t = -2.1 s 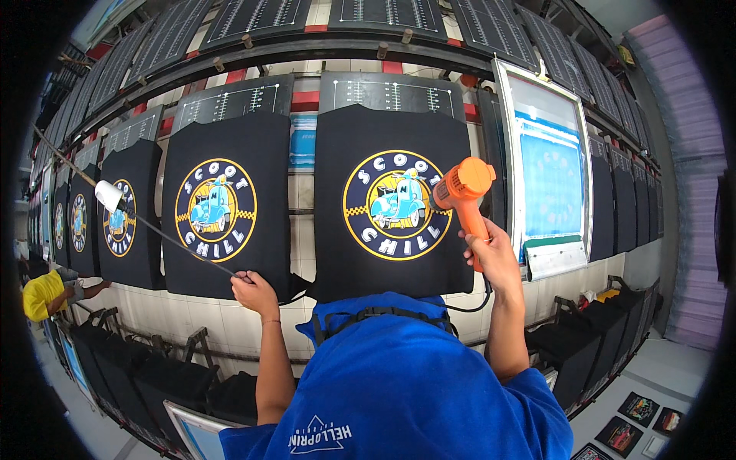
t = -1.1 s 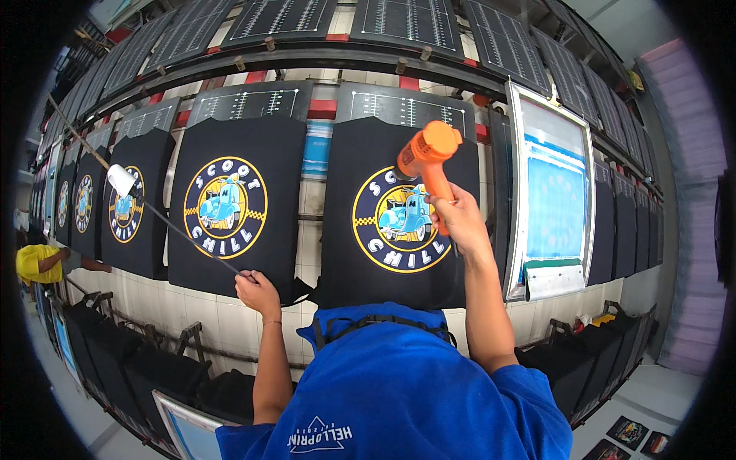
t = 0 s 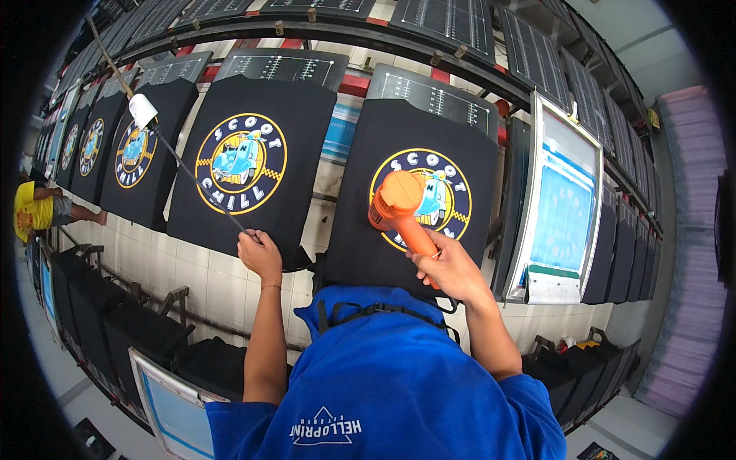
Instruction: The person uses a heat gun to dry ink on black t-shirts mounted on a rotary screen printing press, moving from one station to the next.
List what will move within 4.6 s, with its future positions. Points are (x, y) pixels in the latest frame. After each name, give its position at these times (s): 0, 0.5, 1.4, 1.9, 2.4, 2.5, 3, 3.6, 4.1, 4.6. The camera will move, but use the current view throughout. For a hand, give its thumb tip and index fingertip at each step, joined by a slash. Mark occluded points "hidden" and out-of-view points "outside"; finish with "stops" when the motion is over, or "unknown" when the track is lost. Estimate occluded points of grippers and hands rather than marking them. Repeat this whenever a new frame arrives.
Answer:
orange heat gun: (399, 206) (424, 238) (477, 243) (500, 223) (510, 199) (510, 192) (501, 159) (463, 135) (450, 133) (429, 134)
right hand: (414, 258)/(407, 239) (435, 291)/(429, 266) (477, 291)/(475, 273) (496, 267)/(494, 253) (505, 240)/(502, 228) (505, 232)/(502, 220) (496, 197)/(491, 186) (460, 172)/(457, 164) (449, 173)/(446, 162) (433, 179)/(429, 167)

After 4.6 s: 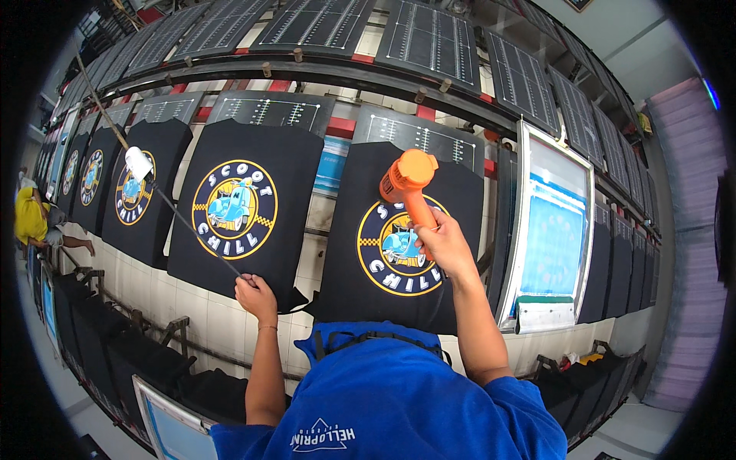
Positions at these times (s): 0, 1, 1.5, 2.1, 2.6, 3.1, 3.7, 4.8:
orange heat gun: (411, 183) (462, 265) (424, 263) (237, 252) (187, 238) (221, 244) (254, 188) (217, 132)
black power cord with white plug: (191, 228) (190, 227) (160, 253) (123, 237) (125, 239) (123, 232) (118, 226) (119, 238)
left hand: (255, 277)/(251, 279) (240, 272)/(242, 280) (202, 294)/(202, 299) (148, 269)/(151, 274) (148, 269)/(151, 275) (149, 265)/(151, 268) (135, 255)/(132, 252) (194, 325)/(198, 329)
right hand: (415, 227)/(412, 214) (461, 310)/(459, 288) (425, 314)/(421, 291) (234, 305)/(243, 301) (183, 283)/(192, 286) (210, 291)/(220, 294) (241, 233)/(251, 242) (212, 168)/(219, 176)

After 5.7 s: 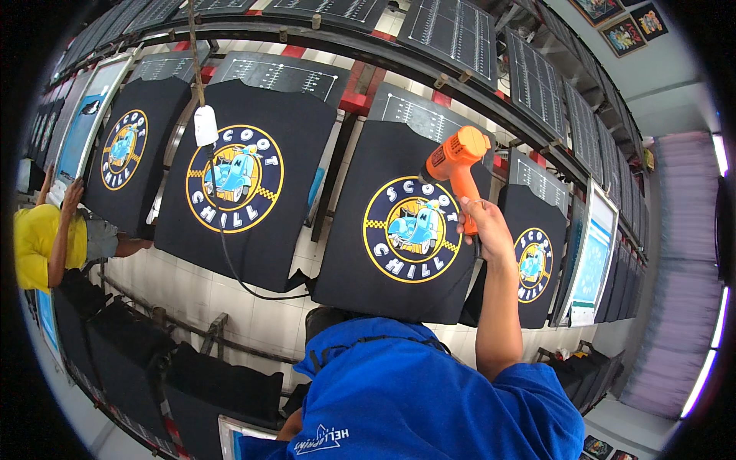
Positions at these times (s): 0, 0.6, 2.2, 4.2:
orange heat gun: (458, 161) (424, 160) (424, 282) hidden
black power cord with white plug: (228, 255) (228, 255) (217, 236) hidden
left hand: (306, 359)/(308, 364) (307, 362)/(310, 368) (231, 259)/(231, 261) unknown
right hand: (463, 197)/(459, 207) (433, 201)/(434, 209) (445, 323)/(424, 324) unknown

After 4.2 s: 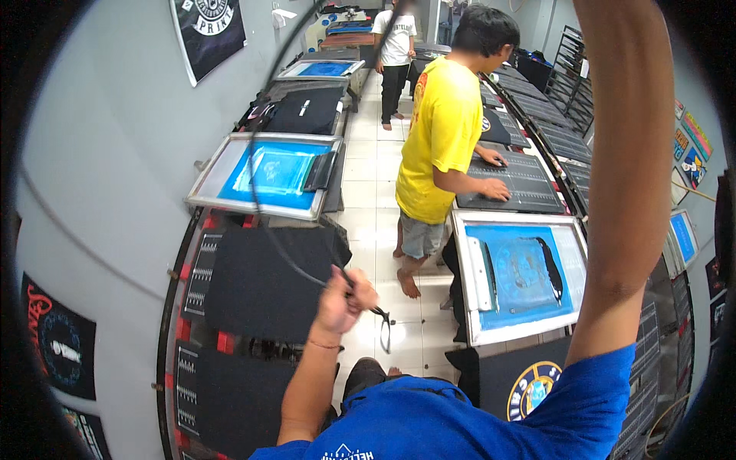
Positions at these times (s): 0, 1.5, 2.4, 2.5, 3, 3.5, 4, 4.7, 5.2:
orange heat gun: hidden outside (438, 33) (441, 32) (449, 34) (442, 49) (450, 51) stops
black power cord with white plug: (293, 264) (339, 17) (410, 47) (414, 45) (430, 29) (430, 29) (430, 42) (436, 54) (438, 57)
left hand: (331, 267)/(355, 295) (332, 42)/(341, 45) (399, 63)/(398, 66) (403, 60)/(402, 63) (422, 40)/(420, 42) (423, 38)/(421, 40) (424, 51)/(421, 53) (429, 60)/(428, 62) (428, 62)/(428, 63)

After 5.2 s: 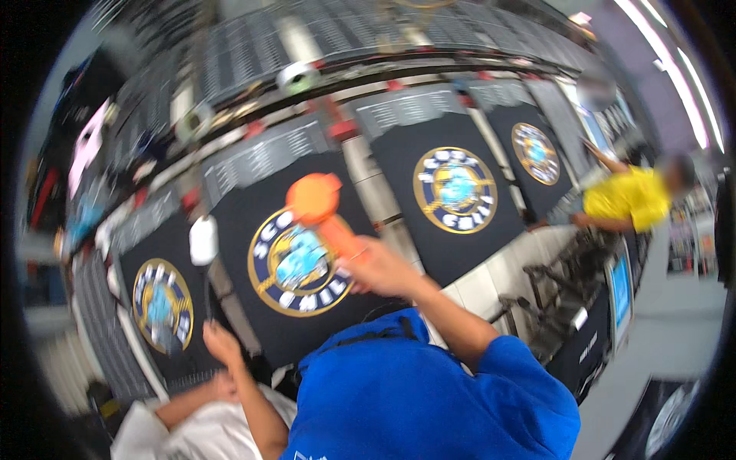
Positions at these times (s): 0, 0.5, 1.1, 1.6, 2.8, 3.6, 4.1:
orange heat gun: (320, 209) (309, 210) (306, 207) (310, 211) (291, 210) (291, 219) (282, 225)
black power cord with white plug: (208, 293) (221, 289) (221, 292) (224, 283) stops
right hand: (337, 261)/(340, 261) (336, 247)/(340, 249) (331, 244)/(338, 247) (335, 246)/(342, 249) (318, 246)/(325, 247) (320, 254)/(328, 254) (312, 263)/(320, 262)

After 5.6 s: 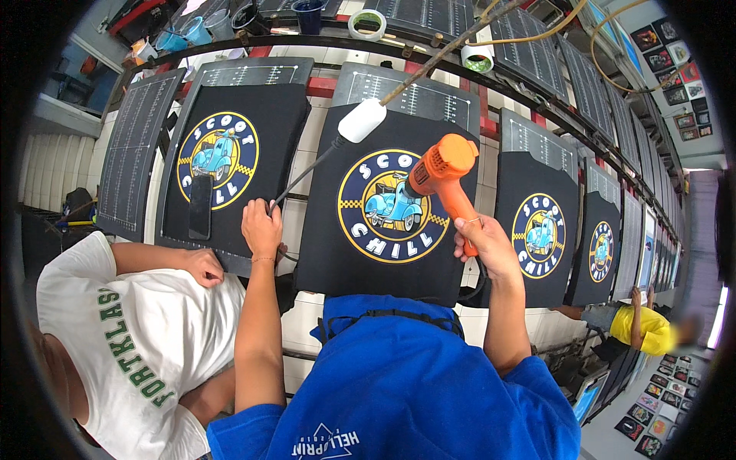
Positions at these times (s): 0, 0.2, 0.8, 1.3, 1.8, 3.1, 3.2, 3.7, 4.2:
orange heat gun: (444, 174) (451, 178) (445, 193) (433, 202) (443, 173) (391, 185) (385, 193) (388, 203) (410, 212)
right hand: (455, 218)/(452, 224) (457, 226)/(454, 229) (455, 243)/(452, 245) (449, 252)/(447, 252) (449, 224)/(446, 227) (407, 241)/(407, 243) (408, 244)/(408, 245) (409, 255)/(412, 258) (423, 269)/(422, 263)

